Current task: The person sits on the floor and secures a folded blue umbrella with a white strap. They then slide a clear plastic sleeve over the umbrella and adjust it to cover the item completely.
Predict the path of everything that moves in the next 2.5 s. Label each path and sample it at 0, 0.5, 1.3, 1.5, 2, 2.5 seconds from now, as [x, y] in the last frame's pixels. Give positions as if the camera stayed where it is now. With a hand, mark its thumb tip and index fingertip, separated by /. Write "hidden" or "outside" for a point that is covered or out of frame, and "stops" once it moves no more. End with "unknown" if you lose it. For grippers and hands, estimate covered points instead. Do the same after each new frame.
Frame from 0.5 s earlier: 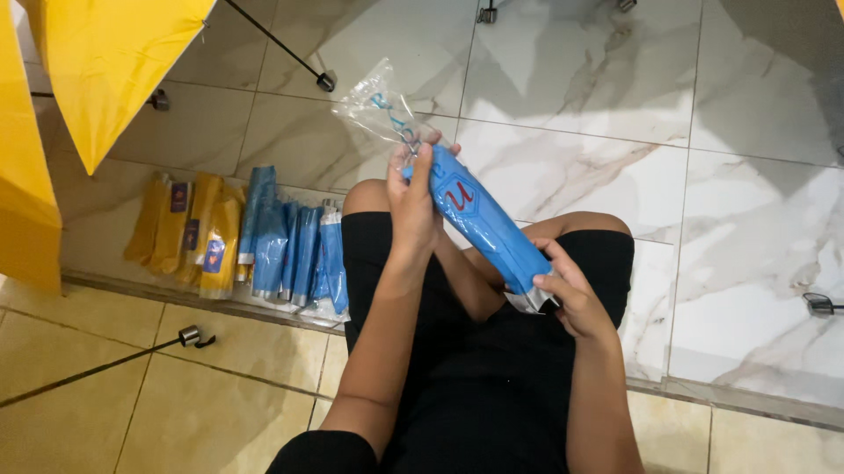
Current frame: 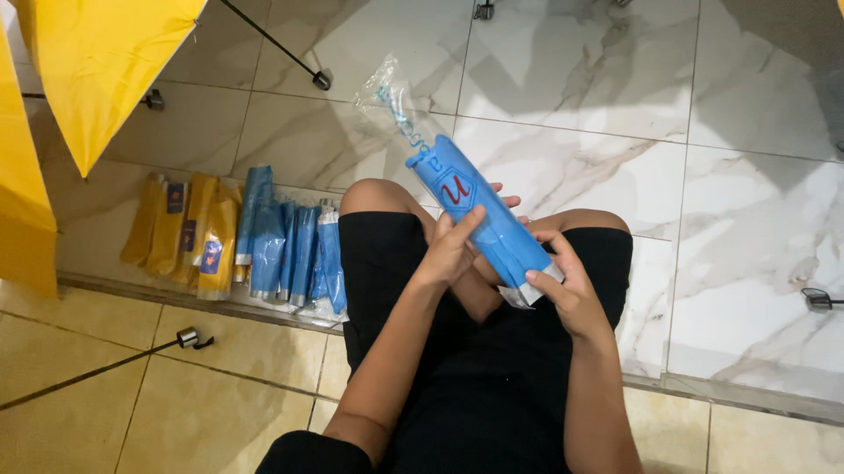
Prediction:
folded blue umbrella: [483, 217] [458, 188] [468, 215] [469, 220] [470, 227] [471, 207]
clear plastic sleeve with teal lettering: [458, 188] [395, 171] [405, 194] [411, 193] [420, 176] [440, 163]
left hand: [486, 206]/[501, 185] [410, 161]/[424, 159] [431, 183]/[432, 182] [435, 188]/[440, 177] [457, 191]/[463, 178] [492, 201]/[492, 187]
right hand: [527, 271]/[530, 238] [565, 251]/[590, 212] [530, 245]/[553, 245] [527, 237]/[556, 231] [508, 257]/[500, 272] [517, 242]/[507, 264]

